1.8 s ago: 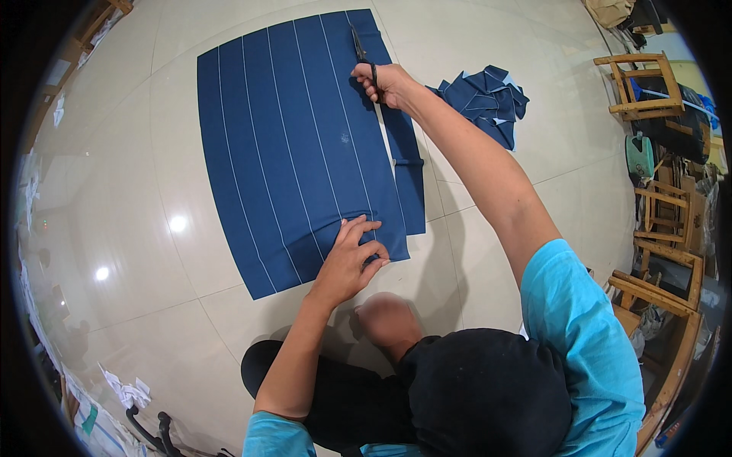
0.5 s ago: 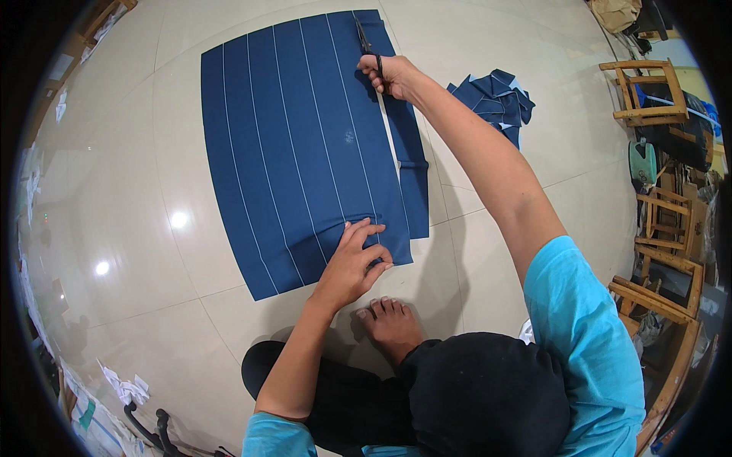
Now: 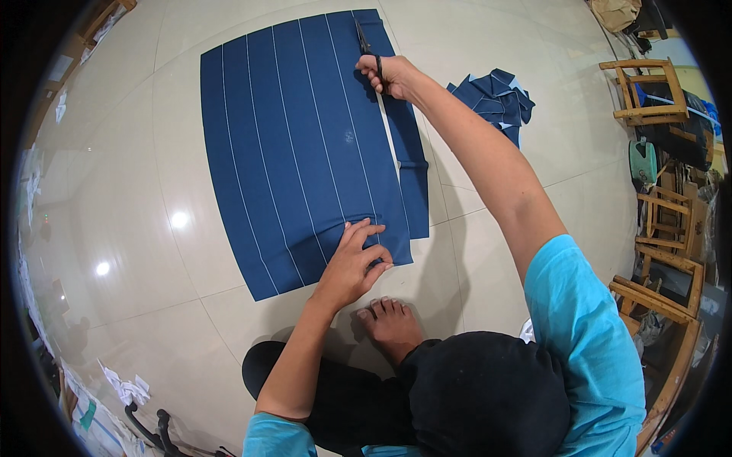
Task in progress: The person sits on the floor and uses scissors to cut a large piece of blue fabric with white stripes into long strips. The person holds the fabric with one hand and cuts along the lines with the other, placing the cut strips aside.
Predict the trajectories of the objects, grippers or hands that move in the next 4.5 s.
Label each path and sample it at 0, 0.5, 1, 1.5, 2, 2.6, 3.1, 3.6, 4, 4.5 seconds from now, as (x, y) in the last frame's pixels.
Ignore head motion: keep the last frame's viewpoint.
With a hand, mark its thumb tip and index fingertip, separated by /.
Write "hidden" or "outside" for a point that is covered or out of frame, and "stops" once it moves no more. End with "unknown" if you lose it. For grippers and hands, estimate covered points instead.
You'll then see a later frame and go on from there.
black-handled scissors: (367, 48) (365, 42) (365, 42) (364, 40) (365, 38) (365, 36) (365, 36) (366, 37) (368, 37) (413, 55)
narrow blue fabric strip: (406, 137) (406, 137) (406, 137) (406, 137) (406, 137) (406, 137) (406, 137) (406, 137) (406, 137) (408, 117)
right hand: (353, 65)/(364, 69) (352, 57)/(363, 64) (353, 58)/(363, 63) (351, 55)/(362, 61) (351, 53)/(363, 58) (353, 53)/(362, 58) (354, 55)/(361, 60) (355, 55)/(362, 61) (356, 55)/(362, 60) (414, 70)/(424, 66)

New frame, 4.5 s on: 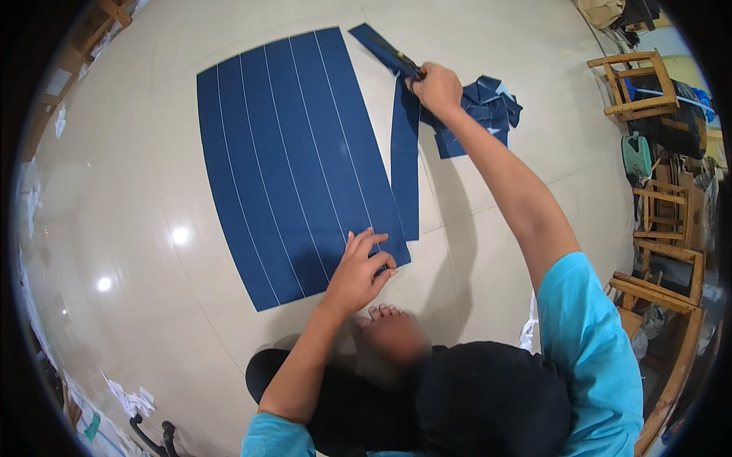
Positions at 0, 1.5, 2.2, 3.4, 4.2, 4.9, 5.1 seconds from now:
black-handled scissors: (408, 66) (322, 165) (357, 117) (431, 304) (430, 295) stops
large blue fabric with white stripes: (297, 167) (304, 143) (330, 156) (348, 193) (349, 196) stops
narrow blue fabric strip: (405, 128) (473, 112) (473, 112) hidden hidden hidden hidden
left hand: (392, 271)/(390, 265) (299, 234)/(265, 205) (336, 234)/(305, 198) (391, 268)/(390, 263) stops
right hand: (410, 81)/(420, 76) (349, 180)/(352, 160) (367, 139)/(384, 121) (430, 325)/(434, 334) (423, 310)/(434, 323) stops

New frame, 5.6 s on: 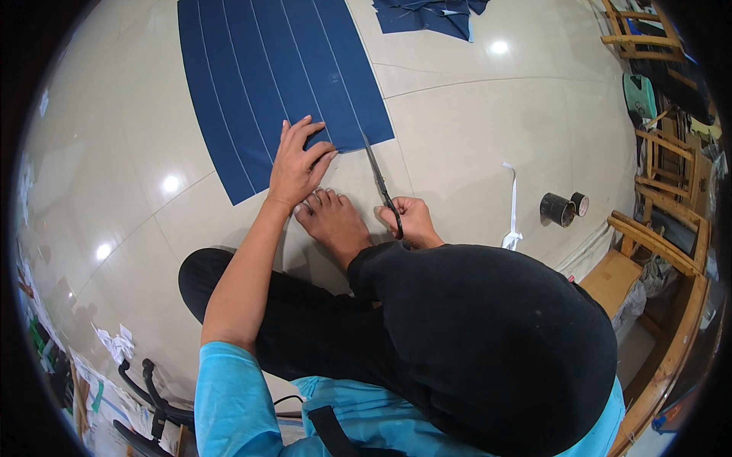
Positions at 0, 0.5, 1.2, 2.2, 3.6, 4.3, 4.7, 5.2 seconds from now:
black-handled scissors: (381, 185) (380, 176) (380, 173) (379, 175) (377, 167) (375, 163) (374, 157) (372, 150)
right hand: (378, 209)/(389, 220) (377, 199)/(392, 211) (375, 196)/(387, 206) (375, 200)/(388, 209) (372, 192)/(385, 201) (370, 188)/(383, 197) (367, 178)/(379, 188) (365, 173)/(380, 182)

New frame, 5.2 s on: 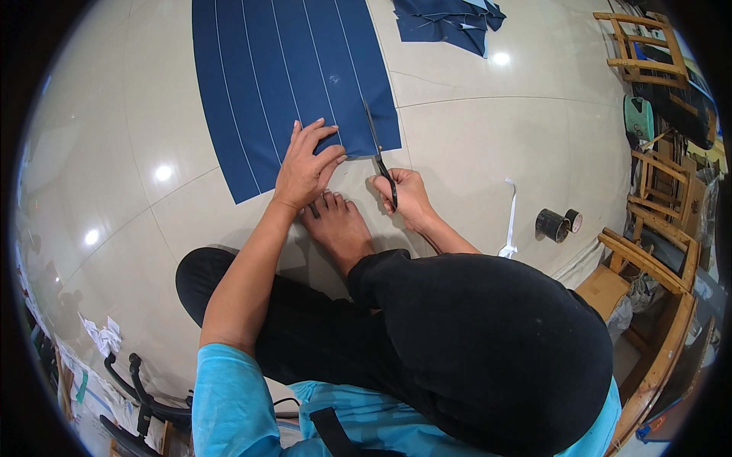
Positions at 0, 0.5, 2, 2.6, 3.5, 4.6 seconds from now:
black-handled scissors: (380, 158) (379, 158) (378, 146) (376, 140) (373, 130) (371, 127)

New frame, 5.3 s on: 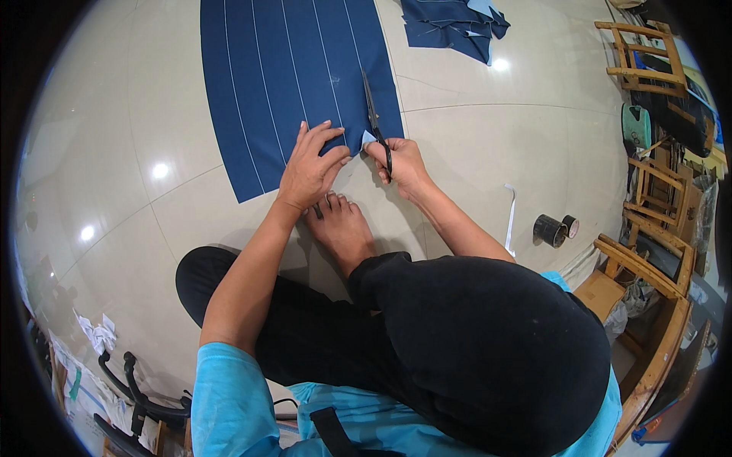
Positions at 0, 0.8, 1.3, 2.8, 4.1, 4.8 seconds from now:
black-handled scissors: (375, 125) (376, 125) (373, 115) (370, 101) (369, 93) (369, 92)
right hand: (365, 146)/(374, 156) (367, 148)/(376, 157) (363, 134)/(376, 146) (360, 118)/(372, 131) (358, 109)/(368, 121) (357, 112)/(370, 121)

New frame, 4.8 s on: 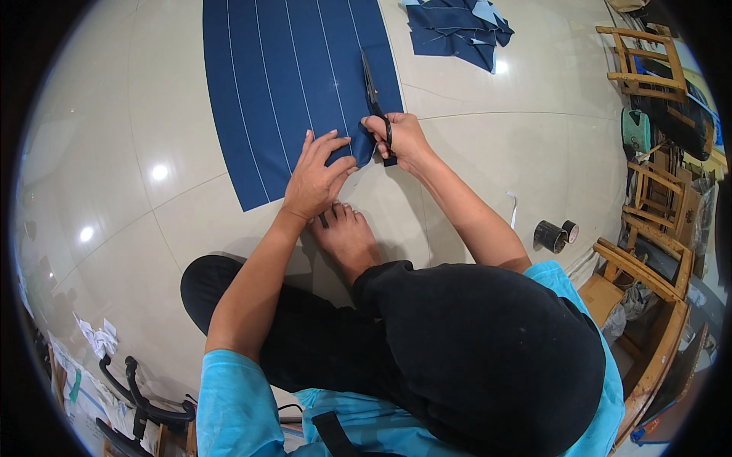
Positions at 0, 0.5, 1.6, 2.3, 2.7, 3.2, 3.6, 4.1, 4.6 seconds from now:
black-handled scissors: (374, 101) (373, 91) (369, 81) (369, 80) (366, 70) (367, 69) (369, 70) (367, 59) (366, 57)
right hand: (362, 120)/(375, 130) (360, 105)/(371, 117) (357, 95)/(366, 108) (356, 96)/(367, 106) (355, 84)/(365, 95) (354, 86)/(365, 95) (355, 86)/(367, 96) (353, 72)/(365, 84) (352, 71)/(364, 81)

